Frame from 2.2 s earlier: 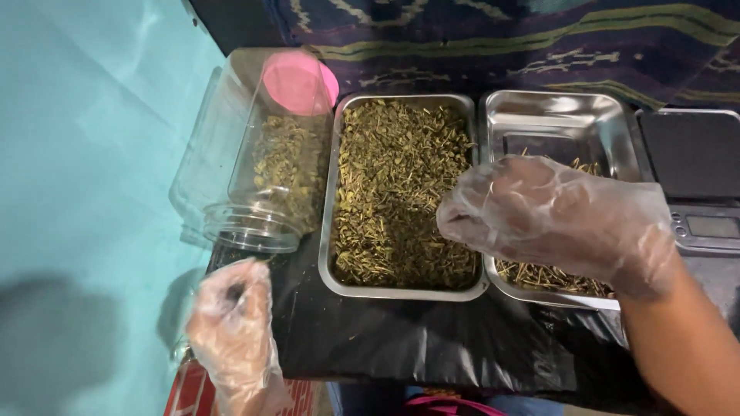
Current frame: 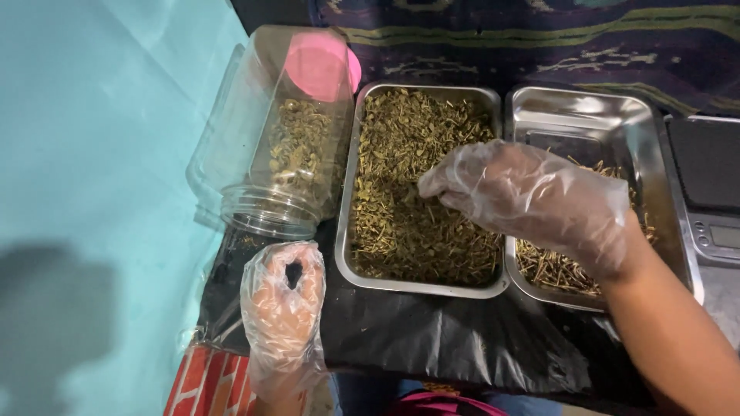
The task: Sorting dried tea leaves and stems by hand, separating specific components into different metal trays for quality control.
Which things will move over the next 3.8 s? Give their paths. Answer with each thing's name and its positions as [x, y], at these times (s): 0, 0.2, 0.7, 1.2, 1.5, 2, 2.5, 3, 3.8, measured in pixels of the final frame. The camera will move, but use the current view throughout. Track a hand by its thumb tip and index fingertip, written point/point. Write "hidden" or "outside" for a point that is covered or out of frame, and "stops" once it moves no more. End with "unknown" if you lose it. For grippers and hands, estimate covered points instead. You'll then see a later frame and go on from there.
dried tea sprig: [425, 196] [441, 201] [477, 184] [472, 202] [455, 188] hidden hidden hidden hidden
left hand: [309, 253]/[314, 256] [309, 254]/[315, 257] [471, 184]/[470, 166] [447, 204]/[464, 194] [438, 184]/[452, 169] [414, 158]/[432, 144] [417, 166]/[435, 147] [438, 181]/[442, 158] [449, 175]/[449, 171]
right hand: [556, 130]/[433, 185] [633, 105]/[460, 155] [578, 116]/[559, 153] [504, 145]/[513, 149] [501, 152]/[498, 140] [644, 153]/[483, 154] [584, 269]/[462, 183] [644, 136]/[507, 145] [517, 163]/[478, 200]

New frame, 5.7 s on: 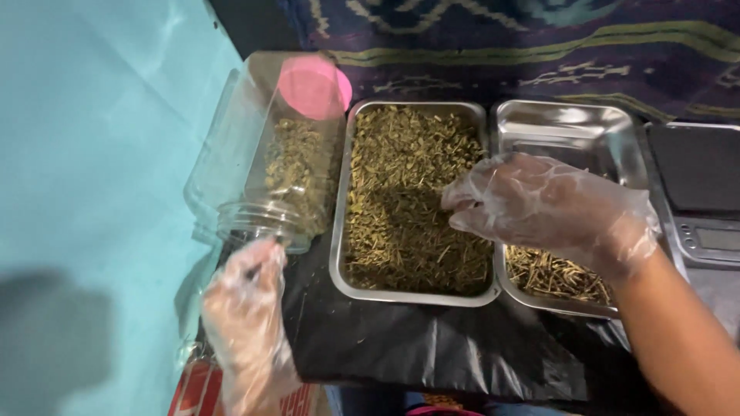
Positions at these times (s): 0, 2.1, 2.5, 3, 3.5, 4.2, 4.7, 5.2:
left hand: [271, 246]/[273, 248] [396, 198]/[415, 184] [390, 189]/[410, 179] [441, 211]/[427, 182] [437, 206]/[426, 196] [291, 221]/[279, 240] [363, 260]/[389, 243] [423, 158]/[439, 149]
right hand: [612, 132]/[491, 168] [485, 164]/[457, 151] [510, 179]/[441, 174] [506, 143]/[463, 163] [540, 125]/[440, 176] [544, 150]/[534, 160] [503, 184]/[483, 173] [440, 249]/[434, 197]

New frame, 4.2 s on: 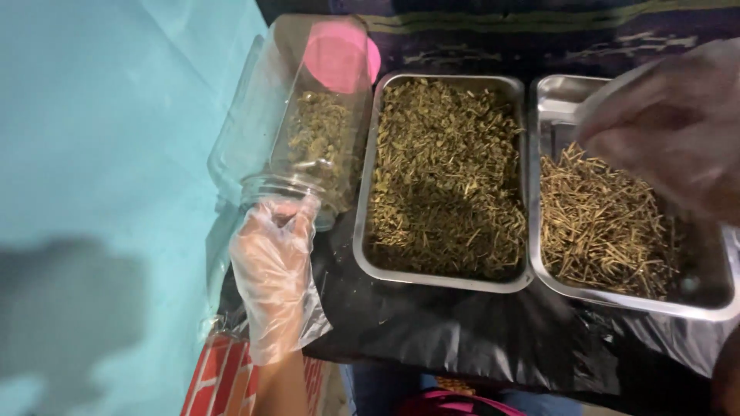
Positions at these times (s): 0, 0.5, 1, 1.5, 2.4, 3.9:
left hand: [305, 201]/[293, 220] [380, 245]/[409, 229] [453, 137]/[471, 127] [448, 172]/[446, 160] [420, 137]/[429, 128] [427, 135]/[437, 132]
right hand: [588, 132]/[574, 143] [536, 168]/[514, 156] [460, 236]/[456, 181] [437, 233]/[459, 213] [597, 111]/[506, 115] [528, 206]/[519, 176]

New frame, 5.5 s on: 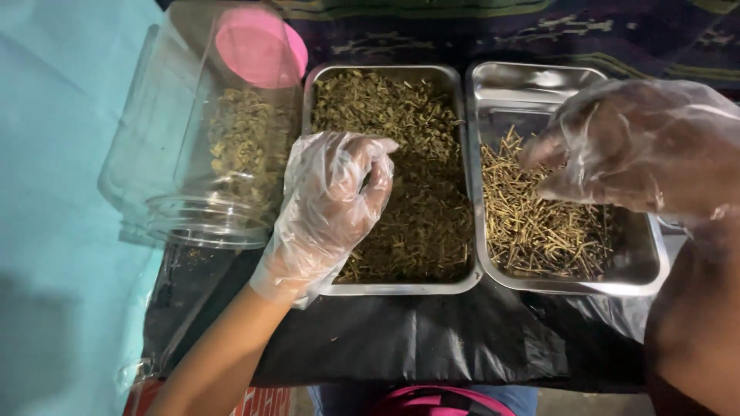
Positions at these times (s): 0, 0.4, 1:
right hand: [565, 168]/[544, 144] [429, 241]/[414, 198] [579, 85]/[491, 108]

